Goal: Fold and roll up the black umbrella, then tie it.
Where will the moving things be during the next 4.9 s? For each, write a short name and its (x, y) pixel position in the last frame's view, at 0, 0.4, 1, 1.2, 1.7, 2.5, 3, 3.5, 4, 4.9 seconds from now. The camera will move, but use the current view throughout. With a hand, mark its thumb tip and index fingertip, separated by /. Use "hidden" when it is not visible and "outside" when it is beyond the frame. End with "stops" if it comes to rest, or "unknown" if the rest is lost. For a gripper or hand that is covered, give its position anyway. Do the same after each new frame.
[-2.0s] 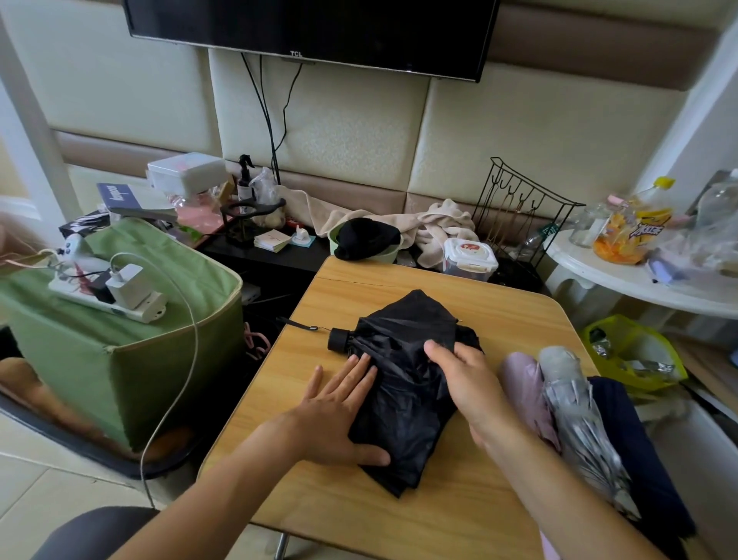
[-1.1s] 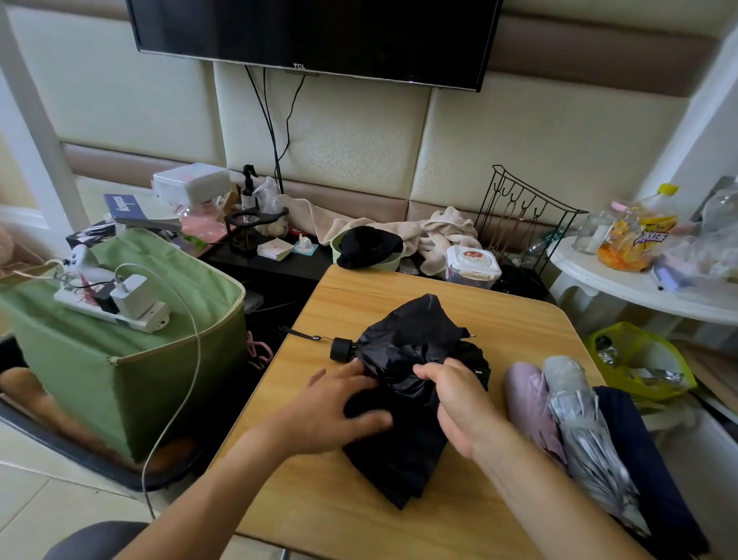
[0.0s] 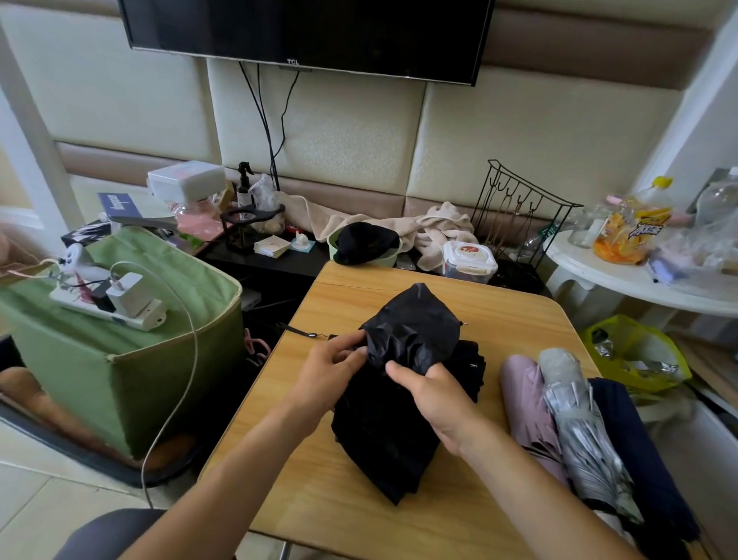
left hand: (363, 348)/(375, 333) (361, 356)/(354, 357) (364, 367)/(364, 383) (356, 354)/(360, 382) (349, 365)/(351, 379) (339, 402)/(342, 408) (346, 418)/(332, 406) (348, 424)/(388, 370) (390, 414)/(388, 363) (395, 434)/(384, 366)
right hand: (382, 358)/(388, 356) (408, 350)/(411, 345) (403, 368)/(388, 360) (393, 374)/(383, 361) (410, 419)/(420, 427) (418, 461)/(446, 469) (410, 487)/(443, 482) (380, 403)/(405, 363) (374, 433)/(417, 376) (414, 314)/(429, 322)

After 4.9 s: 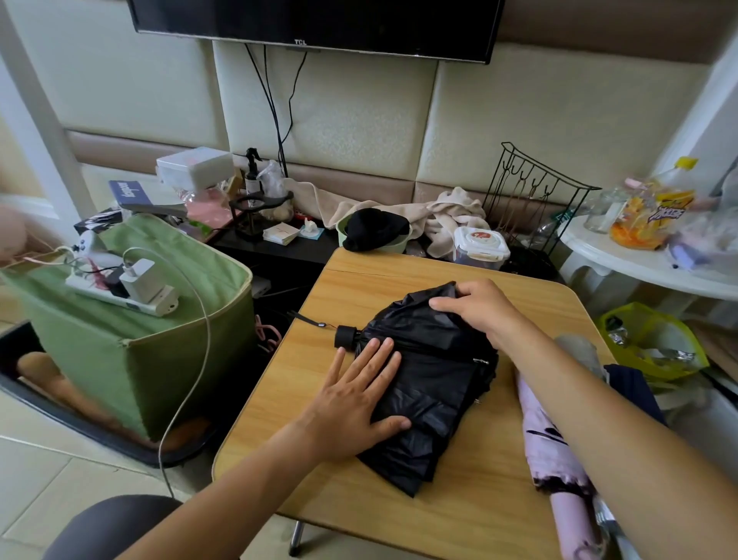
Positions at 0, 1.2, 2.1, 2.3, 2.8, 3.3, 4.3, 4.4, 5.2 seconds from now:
black folding umbrella: (420, 369) (412, 384) (411, 384) (410, 385) (411, 386) (410, 384) (412, 397) (418, 398) (402, 395)
left hand: (407, 418)/(396, 351) (380, 363)/(381, 359) (368, 344)/(373, 371) (370, 349)/(369, 366) (375, 338)/(384, 354) (363, 335)/(369, 349) (378, 353)/(373, 334) (406, 379)/(410, 335) (409, 426)/(387, 366)
right hand: (426, 299)/(441, 308) (417, 378)/(408, 377) (429, 342)/(386, 351) (428, 343)/(385, 353) (434, 343)/(402, 347) (425, 364)/(417, 369) (423, 464)/(454, 475) (424, 466)/(454, 481) (402, 356)/(417, 343)

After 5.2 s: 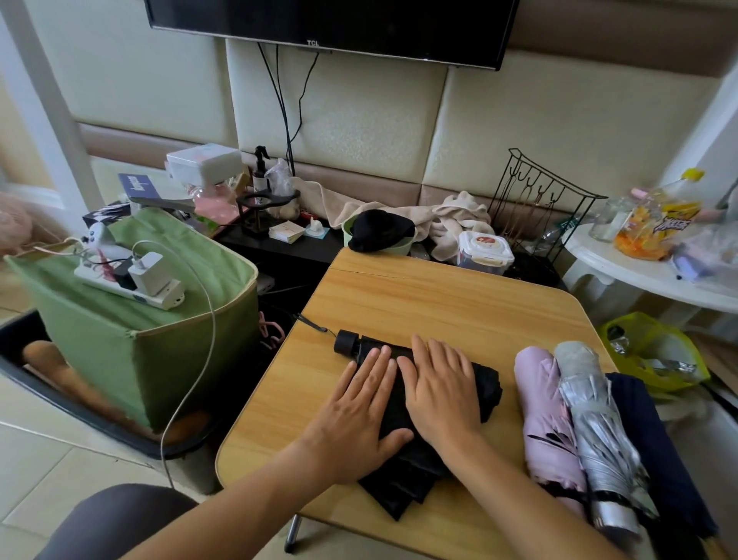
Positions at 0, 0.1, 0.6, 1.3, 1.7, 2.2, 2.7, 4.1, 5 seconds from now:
black folding umbrella: (404, 395) (403, 395) (413, 402) (422, 396) (428, 397) (416, 403) (410, 400) (420, 391) (405, 404)
left hand: (409, 427)/(389, 366) (407, 424)/(385, 364) (407, 434)/(390, 364) (403, 370)/(391, 366) (409, 382)/(399, 384) (388, 396)/(384, 389) (386, 380)/(396, 393) (394, 410)/(405, 348) (376, 366)/(383, 333)
right hand: (405, 357)/(420, 345) (405, 358)/(419, 340) (396, 378)/(409, 344) (419, 361)/(414, 361) (426, 360)/(428, 363) (408, 371)/(407, 366) (389, 359)/(397, 350) (438, 307)/(404, 364) (439, 394)/(442, 367)

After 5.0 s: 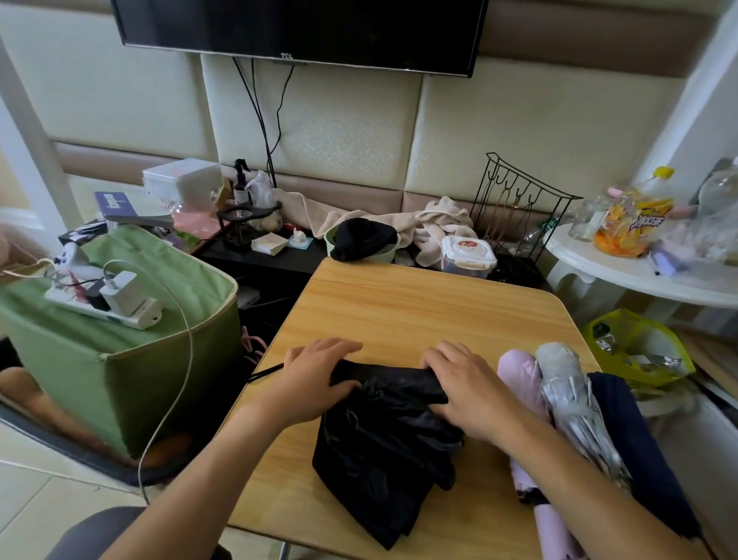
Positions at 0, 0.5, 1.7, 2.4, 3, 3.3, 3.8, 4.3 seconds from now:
black folding umbrella: (387, 416) (391, 425) (414, 392) (407, 413) (428, 397) (426, 398) (412, 401) (380, 403)
left hand: (357, 378)/(364, 344) (366, 390)/(380, 368) (314, 311)/(379, 337) (386, 367)/(376, 352) (346, 389)/(332, 383) (400, 383)/(397, 355) (385, 375)/(363, 397) (250, 333)/(229, 396)
right hand: (422, 403)/(424, 375) (385, 425)/(399, 390) (426, 344)/(413, 364) (345, 352)/(386, 308) (458, 343)/(466, 334) (445, 345)/(448, 335) (413, 336)/(414, 334) (329, 437)/(347, 361)

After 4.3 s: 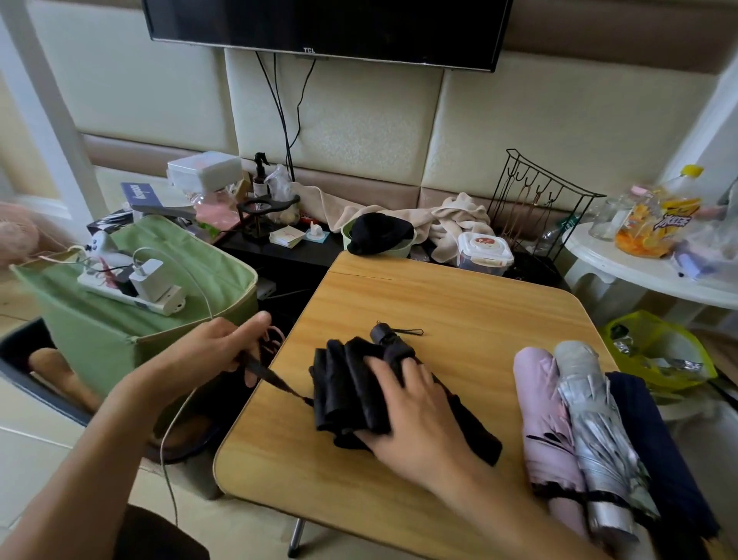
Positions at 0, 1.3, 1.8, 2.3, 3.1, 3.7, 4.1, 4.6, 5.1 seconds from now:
black folding umbrella: (398, 393) (383, 422) (387, 419) (413, 408) (413, 410) (409, 403) (406, 406) (410, 407) (422, 388)
left hand: (274, 320)/(252, 380) (376, 397)/(382, 346) (380, 401)/(358, 333) (395, 368)/(356, 366) (376, 369)/(393, 350) (375, 361)/(394, 342) (378, 364)/(395, 354) (372, 371)/(387, 349) (393, 355)/(393, 352)
right hand: (347, 423)/(365, 351) (391, 366)/(409, 357) (379, 387)/(406, 378) (397, 383)/(401, 358) (440, 410)/(449, 389) (438, 397)/(446, 376) (435, 405)/(440, 372) (432, 403)/(433, 381) (448, 379)/(440, 349)

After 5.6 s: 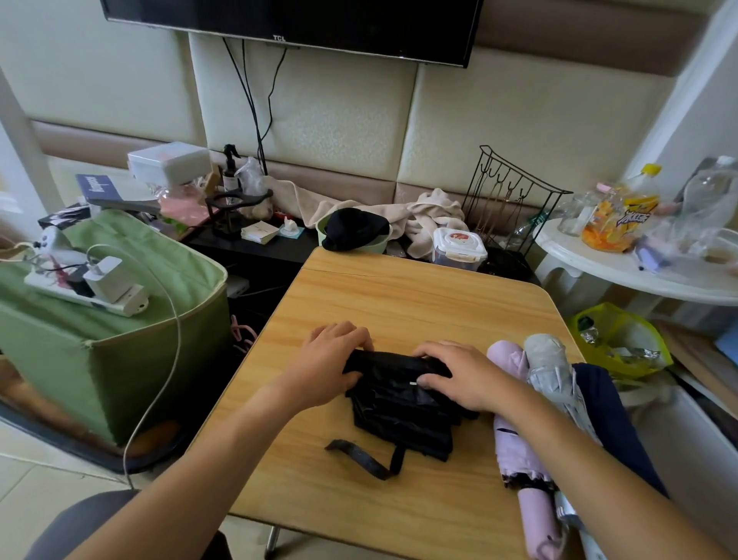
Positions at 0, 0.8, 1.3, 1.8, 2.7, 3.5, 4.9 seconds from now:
black folding umbrella: (399, 389) (405, 386) (399, 384) (395, 388) (398, 376) (391, 369) (395, 380)
left hand: (358, 370)/(373, 354) (402, 402)/(404, 397) (410, 443)/(401, 446) (416, 453)/(417, 403) (418, 427)/(412, 401) (409, 388)/(389, 406) (399, 396)/(395, 396)
right hand: (418, 378)/(411, 358) (414, 379)/(412, 365) (413, 380)/(414, 363) (408, 394)/(412, 367) (412, 382)/(414, 365) (418, 376)/(417, 368) (409, 379)/(402, 359)

